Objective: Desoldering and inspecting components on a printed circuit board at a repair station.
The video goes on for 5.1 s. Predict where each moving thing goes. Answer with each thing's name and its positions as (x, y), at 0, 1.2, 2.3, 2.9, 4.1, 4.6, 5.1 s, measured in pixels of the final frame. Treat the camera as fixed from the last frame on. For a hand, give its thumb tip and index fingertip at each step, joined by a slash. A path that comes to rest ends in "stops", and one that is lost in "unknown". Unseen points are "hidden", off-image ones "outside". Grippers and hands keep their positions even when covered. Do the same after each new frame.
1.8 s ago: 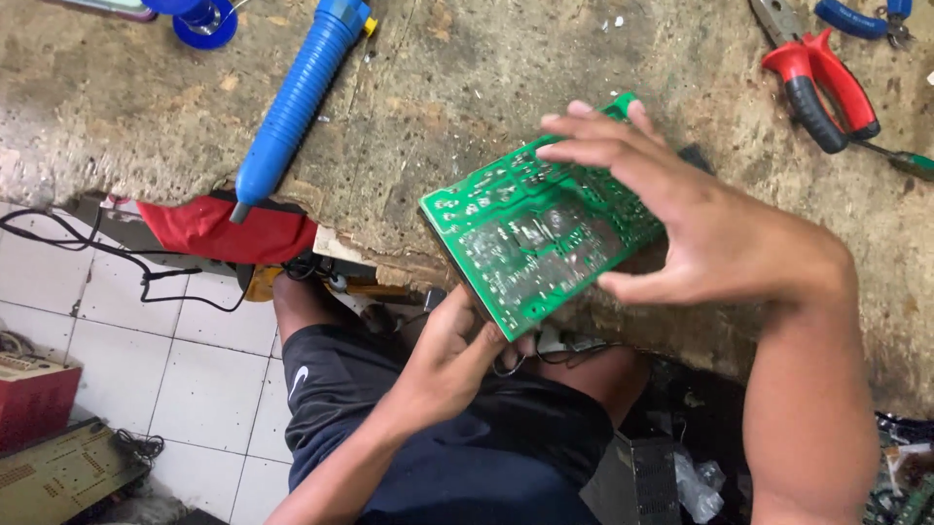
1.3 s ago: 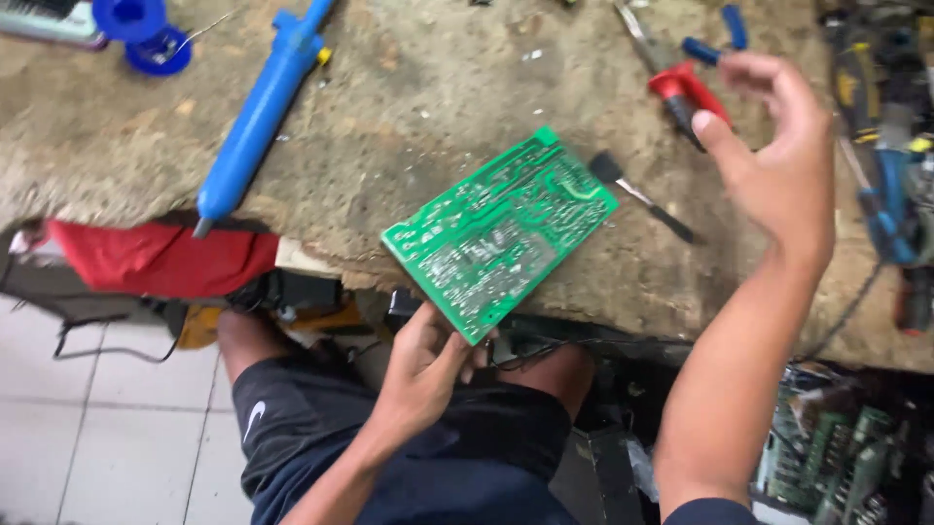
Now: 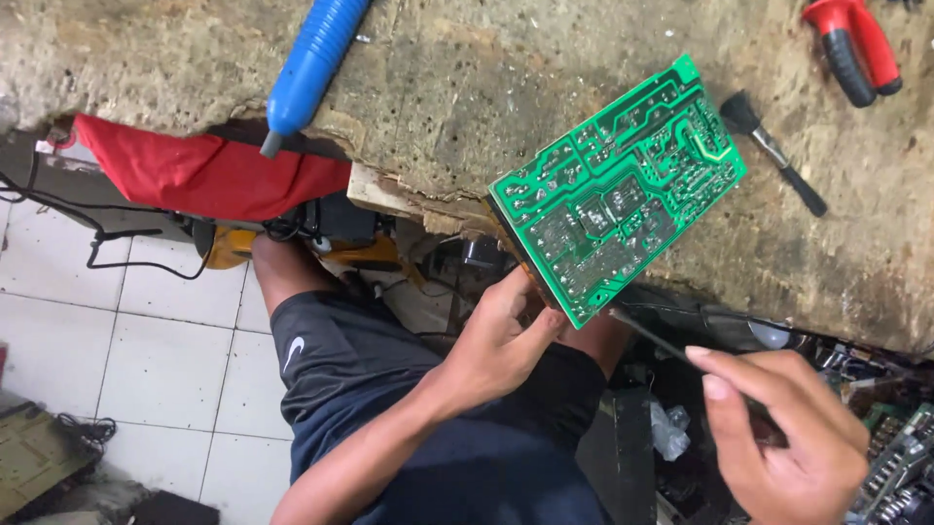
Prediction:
green printed circuit board: (617, 193) (614, 197) (616, 199) (614, 211) (908, 181) (894, 222) (916, 262)
thin green-handled screwdriver: (682, 354) (648, 349) (647, 353) (744, 361) (876, 194) stops
left hand: (565, 302)/(572, 298) (558, 313)/(554, 322) (547, 319)/(551, 328) (559, 319)/(555, 326) outside unknown
right hand: (713, 369)/(702, 350) (676, 355)/(662, 350) (674, 355)/(660, 351) (752, 346)/(739, 345) (832, 312)/(852, 314) (800, 363)/(812, 353) (803, 394)/(840, 406)

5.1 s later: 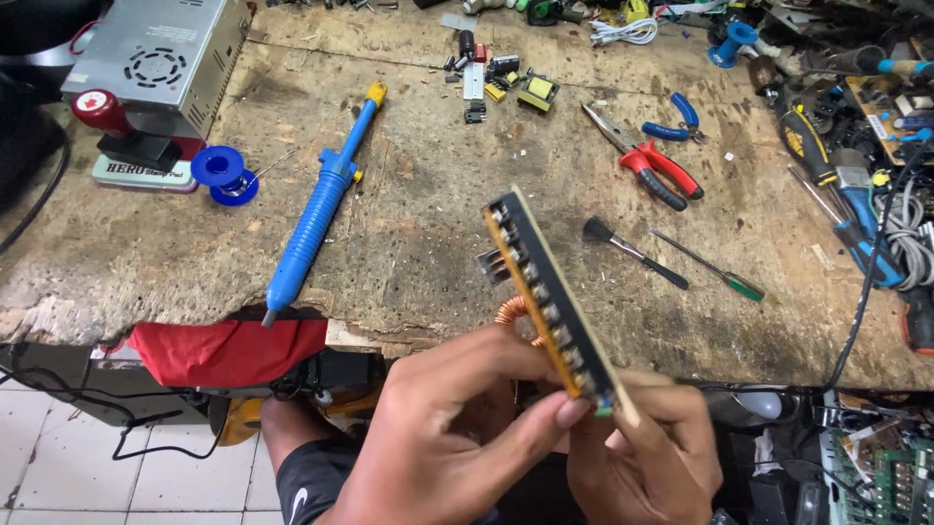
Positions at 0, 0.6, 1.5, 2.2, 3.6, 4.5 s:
green printed circuit board: (555, 303) (524, 362) (527, 323) (518, 309) (528, 282) (526, 267)
left hand: (582, 404)/(567, 395) (503, 456)/(502, 437) (490, 425)/(496, 416) (482, 390)/(489, 382) (474, 419)/(469, 417) (436, 239)/(433, 239)
right hand: (574, 394)/(589, 395) (574, 408)/(581, 413) (538, 388)/(545, 373) (523, 341)/(519, 344) (545, 293)/(529, 303) (525, 296)/(519, 300)

